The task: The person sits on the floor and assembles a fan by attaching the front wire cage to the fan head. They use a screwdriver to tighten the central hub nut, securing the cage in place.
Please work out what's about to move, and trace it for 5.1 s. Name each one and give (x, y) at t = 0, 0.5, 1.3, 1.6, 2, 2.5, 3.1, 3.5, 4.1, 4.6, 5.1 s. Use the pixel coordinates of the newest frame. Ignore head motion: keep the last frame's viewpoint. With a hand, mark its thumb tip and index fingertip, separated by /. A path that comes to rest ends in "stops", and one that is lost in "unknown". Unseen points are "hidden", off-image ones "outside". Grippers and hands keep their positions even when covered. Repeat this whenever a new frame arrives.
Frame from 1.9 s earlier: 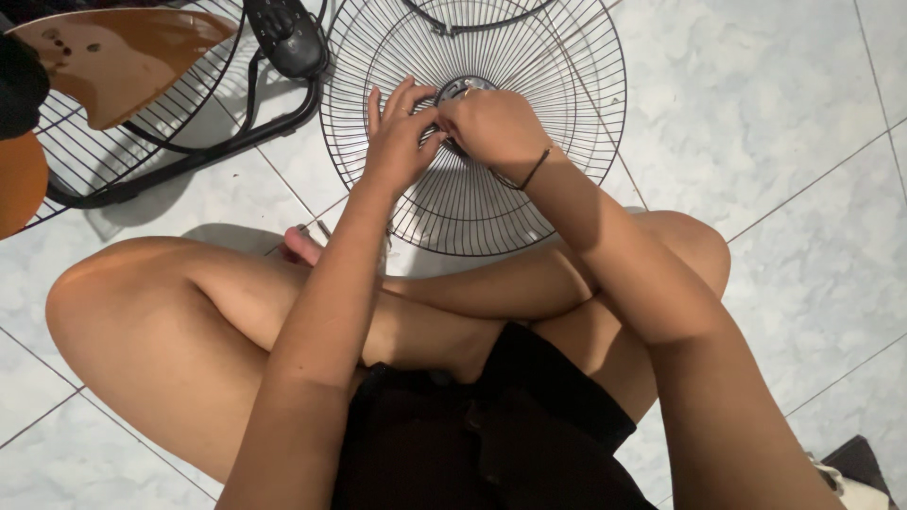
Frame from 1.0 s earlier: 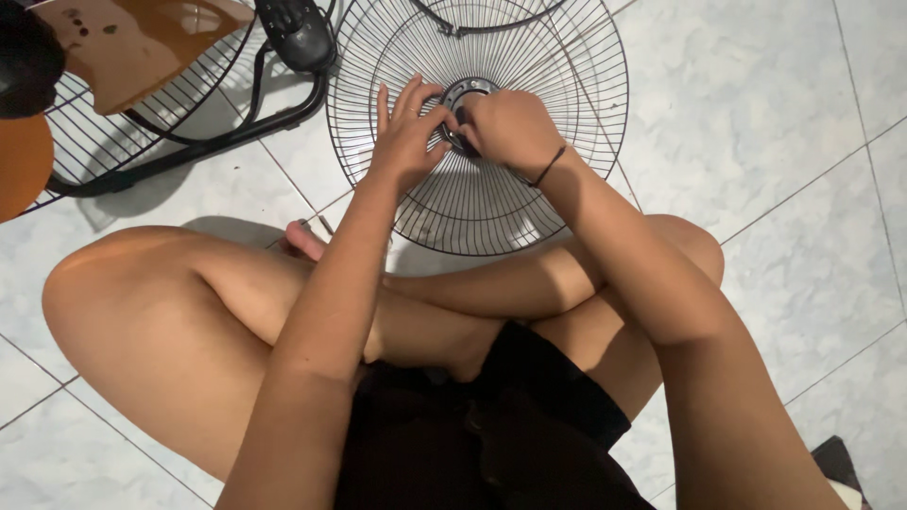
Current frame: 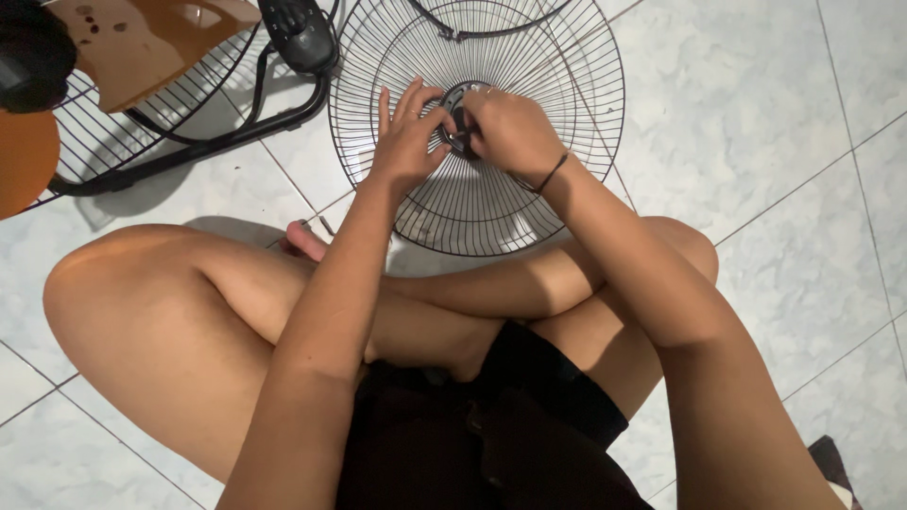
black-handled screwdriver: (466, 127) (468, 121) (464, 124) (465, 122) (466, 123) (465, 122) (475, 132) (494, 134) (729, 52) (756, 59) (695, 39)
left hand: (447, 153)/(446, 136) (449, 152)/(446, 133) (450, 142)/(447, 133) (450, 140)/(447, 131) (450, 141)/(448, 131) (449, 141)/(449, 129) (450, 148)/(446, 131) (449, 147)/(446, 134) (549, 135)/(543, 126) (585, 108)/(579, 100) (486, 92)/(484, 72)
right hand: (472, 136)/(476, 122) (472, 139)/(480, 107) (467, 135)/(475, 108) (454, 131)/(480, 112) (467, 128)/(473, 110) (457, 124)/(477, 107) (470, 129)/(497, 125) (492, 137)/(501, 129) (731, 66)/(725, 62) (756, 72)/(747, 64) (706, 58)/(692, 49)

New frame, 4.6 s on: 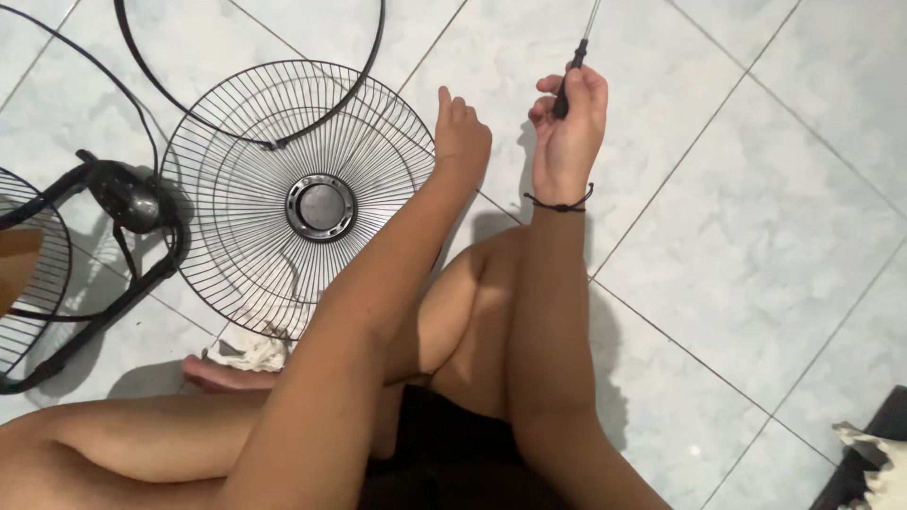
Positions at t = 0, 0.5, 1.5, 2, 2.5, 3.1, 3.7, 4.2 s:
round wire fan grille: (309, 201) (309, 201) (347, 196) (346, 194) (345, 191) stops
black-handled screwdriver: (575, 64) (497, 71) (360, 168) (346, 177) (342, 173) (346, 167) (326, 176) (350, 164)
left hand: (475, 143)/(471, 136) (349, 172)/(337, 156) (350, 194)/(339, 173) (351, 191)/(340, 169) (369, 201)/(339, 167) stops
right hand: (579, 76)/(573, 70) (513, 85)/(501, 79) (360, 174)/(363, 168) (351, 180)/(359, 171) (360, 178)/(352, 165) (345, 170)/(360, 152) (344, 174)/(334, 173) (363, 160)/(367, 149)

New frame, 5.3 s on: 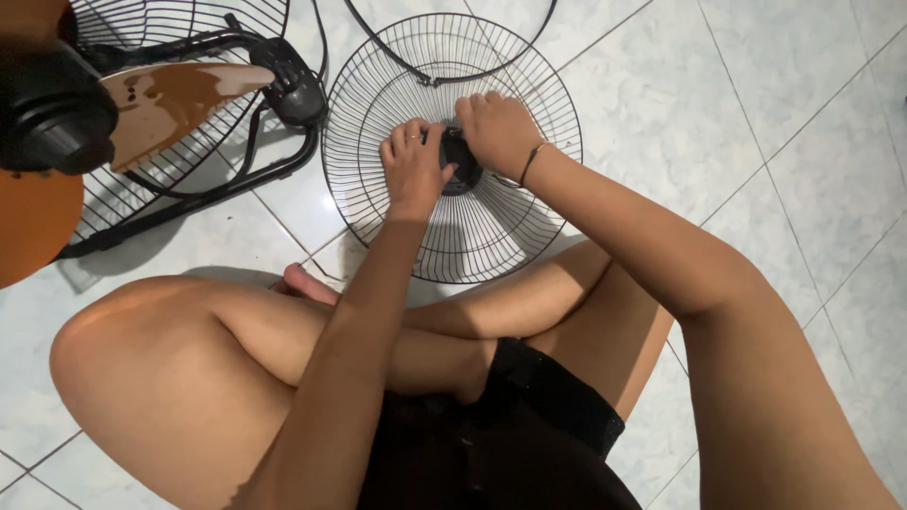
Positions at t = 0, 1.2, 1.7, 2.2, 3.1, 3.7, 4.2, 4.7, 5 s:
round wire fan grille: (452, 150) (450, 156) (450, 164) (451, 166) (464, 172) (463, 175) (463, 179) stops
black-handled screwdriver: (456, 132) (457, 137) (456, 144) (462, 147) (468, 175) (457, 188) (460, 193) (646, 128) (652, 134)
left hand: (452, 170)/(440, 130) (446, 157)/(438, 132) (440, 157)/(436, 138) (440, 153)/(436, 144) (441, 152)/(438, 149) (443, 156)/(440, 150) (443, 147)/(432, 142) (557, 175)/(554, 168) (536, 182)/(533, 181)
right hand: (470, 129)/(472, 116) (465, 133)/(459, 102) (470, 153)/(454, 130) (464, 146)/(468, 131) (472, 172)/(478, 162) (462, 187)/(466, 182) (470, 187)/(475, 180) (654, 137)/(657, 138) (659, 145)/(660, 147)

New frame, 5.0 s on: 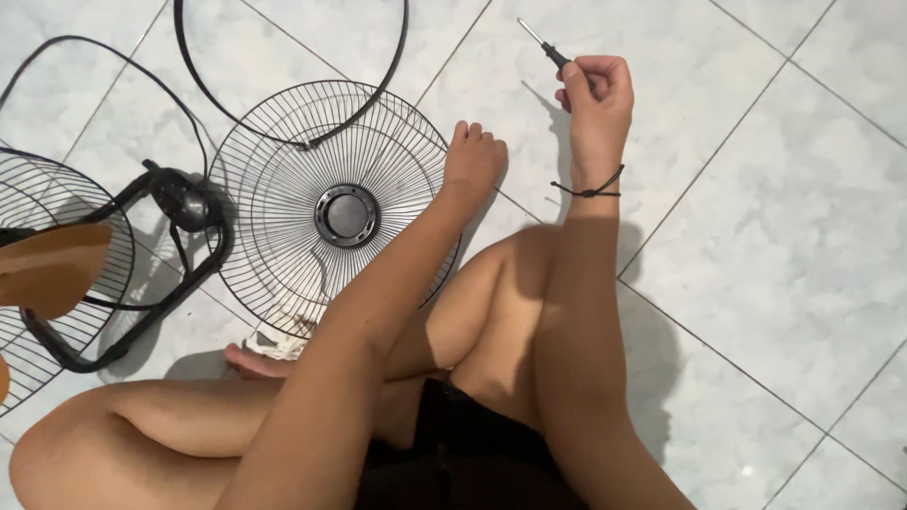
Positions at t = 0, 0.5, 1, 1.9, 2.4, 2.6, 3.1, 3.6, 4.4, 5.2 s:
black-handled screwdriver: (557, 58) (512, 50) (357, 186) (440, 113) (446, 111) (446, 110) (445, 108) (445, 108) (449, 108) (455, 111)
left hand: (492, 156)/(492, 154) (357, 196)/(347, 185) (325, 219)/(301, 202) (332, 218)/(311, 201) (333, 218)/(314, 201) (333, 217)/(314, 200) (333, 217)/(314, 198) (333, 216)/(313, 198) (324, 208)/(316, 199) (327, 209)/(317, 198)
right hand: (571, 67)/(578, 67) (519, 72)/(522, 51) (353, 192)/(361, 177) (422, 121)/(421, 126) (428, 119)/(426, 124) (426, 120)/(425, 125) (425, 118)/(425, 124) (426, 118)/(426, 125) (429, 118)/(431, 125) (434, 122)/(435, 127)

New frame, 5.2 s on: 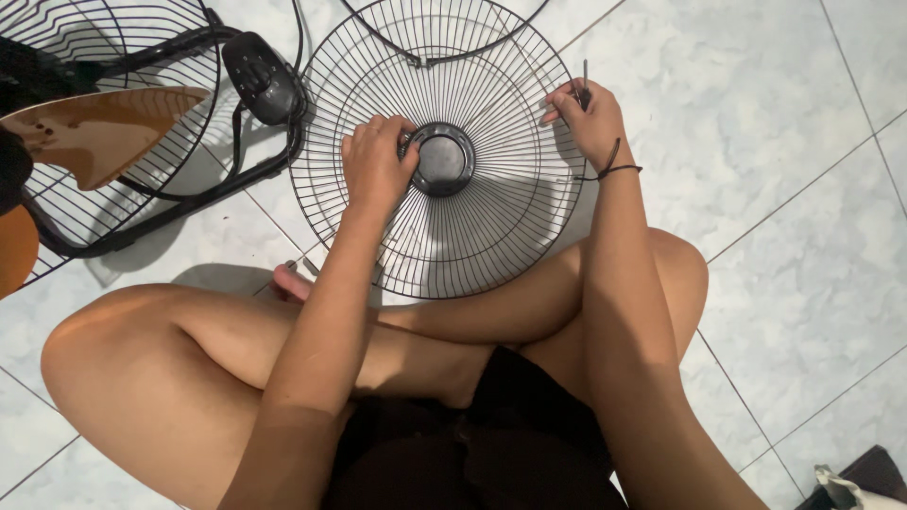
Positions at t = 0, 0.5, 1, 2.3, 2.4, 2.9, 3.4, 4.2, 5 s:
round wire fan grille: (439, 147) (438, 147) (439, 148) (441, 147) (441, 147) (464, 95) (513, 13) (511, 12) (485, 42)
black-handled screwdriver: (584, 92) (585, 92) (586, 92) (588, 91) (588, 90) (634, 76) (674, 80) (675, 80) (658, 86)
left hand: (415, 148)/(409, 132) (416, 148)/(410, 133) (417, 147)/(410, 133) (418, 146)/(411, 132) (417, 146)/(411, 132) (361, 116)/(353, 98) (407, 161)/(391, 154) (405, 127)/(401, 108) (385, 150)/(374, 124)
right hand: (558, 95)/(554, 100) (558, 94)/(555, 100) (559, 94)/(554, 100) (560, 91)/(555, 97) (560, 91)/(555, 97) (602, 73)/(596, 77) (649, 66)/(640, 67) (649, 64)/(641, 65) (628, 75)/(618, 78)

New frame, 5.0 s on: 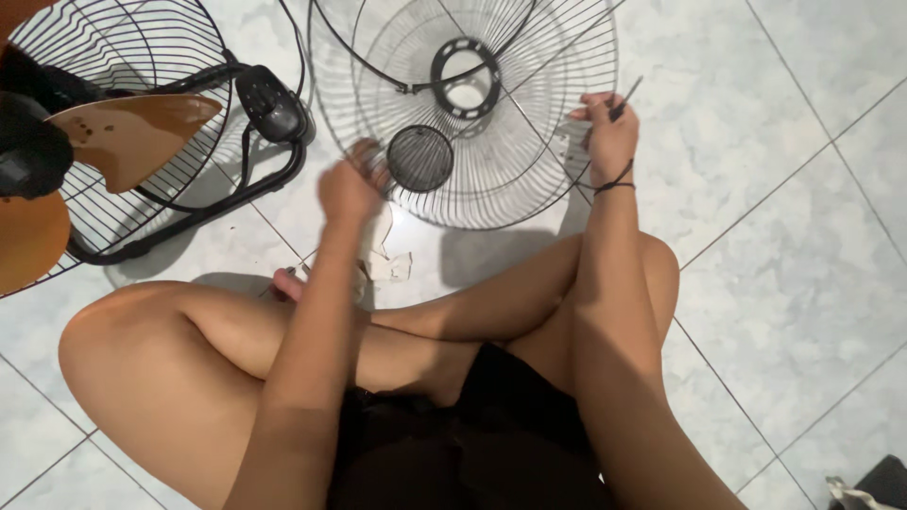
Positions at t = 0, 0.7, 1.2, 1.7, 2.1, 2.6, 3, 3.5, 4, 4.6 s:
round wire fan grille: (465, 75) (423, 150) (423, 152) (429, 156) (455, 160) (447, 159) stops
black-handled screwdriver: (619, 108) (565, 134) (564, 138) (572, 139) (599, 142) (588, 149) stops
left hand: (377, 169)/(368, 147) (361, 157)/(339, 126) (414, 168)/(405, 129) (417, 170)/(414, 134) (439, 172)/(439, 136) (427, 168)/(430, 133) (427, 165)/(431, 133) (426, 166)/(430, 133) (427, 166)/(430, 132) (431, 189)/(432, 134)
right hand: (592, 99)/(584, 103) (543, 132)/(538, 135) (540, 135)/(536, 139) (550, 134)/(545, 139) (575, 139)/(571, 143) (566, 145)/(562, 149) stops

